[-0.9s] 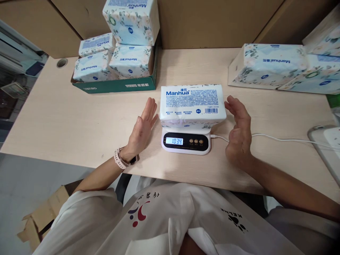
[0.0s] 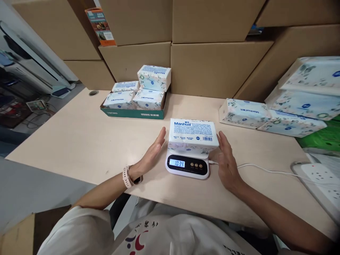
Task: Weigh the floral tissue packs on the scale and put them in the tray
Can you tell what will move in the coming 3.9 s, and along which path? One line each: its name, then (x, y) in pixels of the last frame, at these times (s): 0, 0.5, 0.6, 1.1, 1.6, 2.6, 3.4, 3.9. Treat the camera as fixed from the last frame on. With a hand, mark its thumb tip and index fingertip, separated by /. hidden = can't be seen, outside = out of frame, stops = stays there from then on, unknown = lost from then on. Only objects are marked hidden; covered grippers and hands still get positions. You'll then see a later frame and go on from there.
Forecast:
floral tissue pack: (192, 136) (171, 98) (161, 88) (153, 90) stops
floral tissue pack: (244, 114) (244, 114) (244, 114) (244, 114) (218, 113) (195, 134) stops
left hand: (159, 143)/(166, 126) (155, 114)/(157, 93) (150, 101)/(149, 82) (144, 95)/(128, 72) (206, 95)/(203, 101) (164, 130)/(170, 121) (158, 138)/(165, 126) (155, 141)/(163, 127)
right hand: (214, 154)/(219, 132) (179, 123)/(195, 91) (169, 111)/(184, 81) (220, 89)/(215, 89) (244, 103)/(240, 100) (227, 149)/(227, 131) (247, 150)/(229, 132) (245, 149)/(229, 136)

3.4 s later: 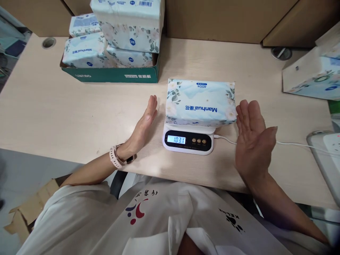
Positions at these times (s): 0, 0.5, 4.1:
left hand: (148, 113)/(159, 93) (145, 117)/(156, 94) outside

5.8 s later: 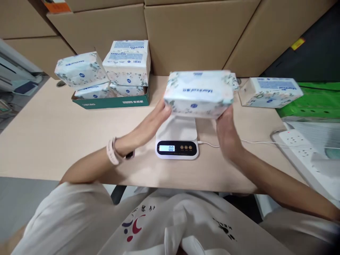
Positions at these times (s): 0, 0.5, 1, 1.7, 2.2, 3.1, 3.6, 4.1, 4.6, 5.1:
floral tissue pack: (199, 94) (178, 114) (179, 114) (179, 114) (179, 114) (179, 114) (179, 114) (179, 114) (174, 112) (80, 76)
left hand: (176, 105)/(184, 80) (156, 137)/(156, 110) (137, 124)/(149, 109) (138, 122)/(151, 110) (137, 121)/(151, 111) (137, 119)/(153, 114) (135, 118)/(152, 114) (136, 123)/(151, 112) unknown

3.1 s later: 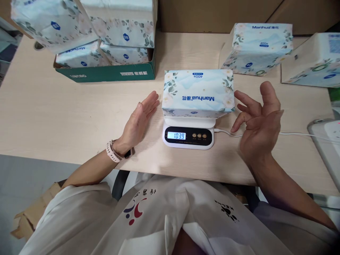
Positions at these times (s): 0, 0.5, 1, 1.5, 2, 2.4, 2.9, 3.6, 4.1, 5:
floral tissue pack: (198, 94) (198, 94) (198, 94) (190, 91) outside outside outside outside stops
floral tissue pack: (257, 48) (257, 48) (257, 48) (257, 48) (257, 48) (257, 48) (257, 48) (248, 49) (204, 78) (198, 95)
right hand: (277, 113)/(257, 82) (284, 113)/(255, 85) (241, 119)/(242, 86) (210, 126)/(223, 82) (88, 81)/(90, 1) (87, 86)/(87, 35) (143, 76)/(131, 19) (316, 7)/(264, 30) (250, 97)/(238, 70) (295, 112)/(279, 83)

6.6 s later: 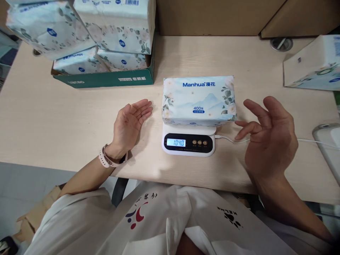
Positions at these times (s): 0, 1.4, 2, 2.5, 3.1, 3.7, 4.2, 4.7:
floral tissue pack: (199, 101) (199, 101) hidden hidden outside outside stops
floral tissue pack: (314, 64) (314, 64) (314, 64) (314, 64) (314, 64) (306, 65) (260, 61) (216, 92)
left hand: (130, 99)/(149, 102) (130, 105)/(152, 92) unknown
right hand: (276, 119)/(262, 101) (270, 118)/(255, 93) unknown

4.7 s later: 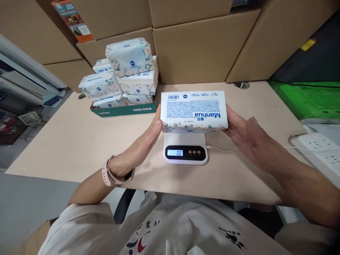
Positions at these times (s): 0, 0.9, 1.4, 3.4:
floral tissue pack: (193, 111) (189, 120) stops
right hand: (251, 114)/(203, 100) (250, 120)/(238, 109) (244, 125)/(225, 115) (221, 133)/(211, 117)

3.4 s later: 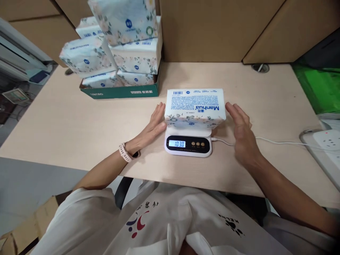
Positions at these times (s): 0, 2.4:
floral tissue pack: (195, 108) outside
left hand: (166, 125)/(170, 106) outside

